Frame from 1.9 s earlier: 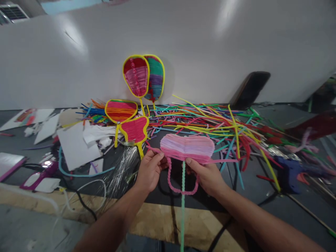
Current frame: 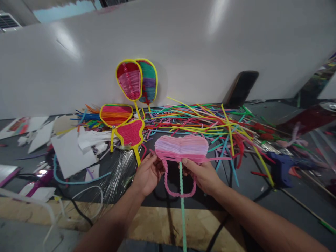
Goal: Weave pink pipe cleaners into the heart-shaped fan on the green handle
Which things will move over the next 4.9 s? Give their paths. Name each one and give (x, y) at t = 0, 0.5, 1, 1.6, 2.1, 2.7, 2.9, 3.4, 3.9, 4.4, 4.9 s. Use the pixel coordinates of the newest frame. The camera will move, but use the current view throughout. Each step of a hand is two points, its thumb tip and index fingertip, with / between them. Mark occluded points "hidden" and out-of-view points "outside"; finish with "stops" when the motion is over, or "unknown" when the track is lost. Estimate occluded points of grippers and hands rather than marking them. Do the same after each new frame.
pink heart-shaped pipe cleaner fan with green handle: (181, 157) (178, 160) (172, 159) (164, 156) (165, 156) (172, 161) (170, 160) (165, 157) (166, 158) (168, 158) (179, 160)
left hand: (158, 155)/(156, 154) (176, 173)/(173, 159) (172, 162)/(172, 157) (165, 157)/(161, 149) (166, 157)/(163, 155) (172, 163)/(170, 151) (170, 162)/(168, 153) (166, 158)/(162, 153) (168, 159)/(165, 148) (169, 160)/(168, 150) (173, 167)/(170, 155)
right hand: (183, 159)/(183, 163) (179, 163)/(181, 172) (179, 164)/(179, 165) (184, 158)/(187, 159) (186, 159)/(187, 159) (186, 166)/(183, 164) (183, 165)/(181, 163) (182, 160)/(181, 167) (181, 162)/(178, 165) (177, 169)/(176, 170) (179, 165)/(179, 168)

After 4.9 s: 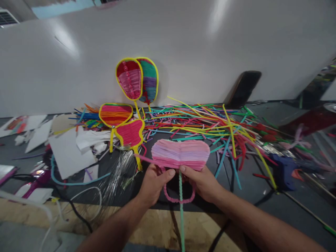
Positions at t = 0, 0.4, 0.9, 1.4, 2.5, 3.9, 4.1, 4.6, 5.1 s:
left hand: (174, 169)/(171, 156) (158, 157)/(156, 156) (160, 157)/(157, 157) (162, 161)/(159, 155) (168, 166)/(167, 156) (164, 160)/(162, 153) (164, 159)/(160, 157) (164, 159)/(163, 160) (164, 160)/(163, 165)
right hand: (180, 167)/(180, 169) (182, 162)/(185, 167) (183, 161)/(185, 165) (182, 164)/(182, 167) (180, 167)/(181, 171) (182, 165)/(183, 170) stops

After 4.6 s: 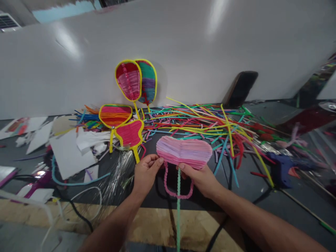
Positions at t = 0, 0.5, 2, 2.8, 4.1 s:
pink heart-shaped pipe cleaner fan with green handle: (181, 160) (181, 160) (170, 160) (164, 158) (165, 159)

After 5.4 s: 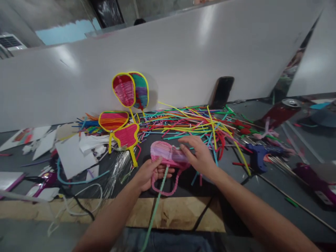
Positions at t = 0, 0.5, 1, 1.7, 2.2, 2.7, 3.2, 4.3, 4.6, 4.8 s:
pink heart-shaped pipe cleaner fan with green handle: (169, 160) (165, 157) (164, 156) (163, 153) (161, 151) (161, 149) (163, 152) (164, 148) (165, 150) (167, 150)
left hand: (164, 157)/(170, 162) (160, 157)/(167, 155) (162, 157)/(167, 155) (156, 153)/(160, 152) (155, 153)/(157, 150) (156, 153)/(158, 147) (157, 154)/(160, 151) (154, 152)/(155, 155) (160, 154)/(163, 155) (160, 155)/(166, 156)
right hand: (181, 148)/(177, 144) (171, 160)/(168, 158) (172, 160)/(170, 161) (170, 164)/(165, 164) (181, 148)/(178, 145) (178, 149)/(176, 146) (174, 150)/(177, 156) (184, 142)/(185, 136) (168, 164)/(164, 157) (165, 167)/(165, 161)

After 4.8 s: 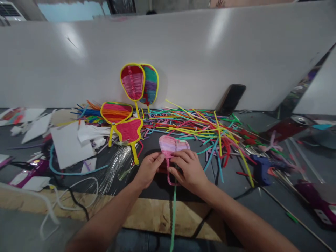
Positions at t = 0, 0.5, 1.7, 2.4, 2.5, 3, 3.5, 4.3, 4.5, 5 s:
pink heart-shaped pipe cleaner fan with green handle: (173, 150) (177, 152) (161, 204) (156, 205) (155, 205) (155, 207) (154, 206) (156, 206) (158, 206) (161, 205)
left hand: (166, 154)/(171, 156) (162, 160)/(167, 147) (168, 181)/(169, 181) (169, 189)/(171, 186) (169, 188)/(170, 186) (165, 185)/(167, 186) (166, 185)/(168, 184) (166, 185)/(170, 187) (168, 185)/(170, 185) (171, 187)/(172, 185)
right hand: (170, 167)/(170, 161) (173, 169)/(175, 169) (177, 171)/(174, 170) (176, 200)/(168, 198) (175, 202)/(168, 198) (170, 198)/(171, 198) (171, 197)/(171, 197) (172, 190)/(171, 191) (175, 185)/(173, 186) (173, 167)/(177, 171)

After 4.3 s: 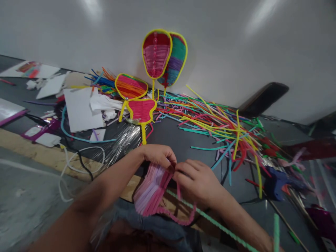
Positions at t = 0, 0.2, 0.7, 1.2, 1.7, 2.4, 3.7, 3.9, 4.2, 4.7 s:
pink heart-shaped pipe cleaner fan with green handle: (158, 189) (159, 189) (164, 190) (174, 177) (174, 178) (180, 175) (176, 189) (177, 182) (176, 179) (177, 182)
left hand: (171, 172)/(174, 175) (173, 172)/(174, 173) (177, 175)/(177, 173) (178, 155)/(175, 154) (178, 158)/(177, 159) (184, 154)/(182, 157) (185, 165)/(178, 170) (185, 157)/(179, 163) (179, 150)/(177, 156) (180, 152)/(177, 158)
right hand: (177, 178)/(175, 179) (181, 175)/(178, 175) (184, 157)/(185, 162) (187, 160)/(187, 166) (186, 163)/(185, 170) (194, 153)/(193, 151) (188, 156)/(187, 155) (197, 153)/(193, 147) (233, 142)/(231, 140) (192, 158)/(184, 157)

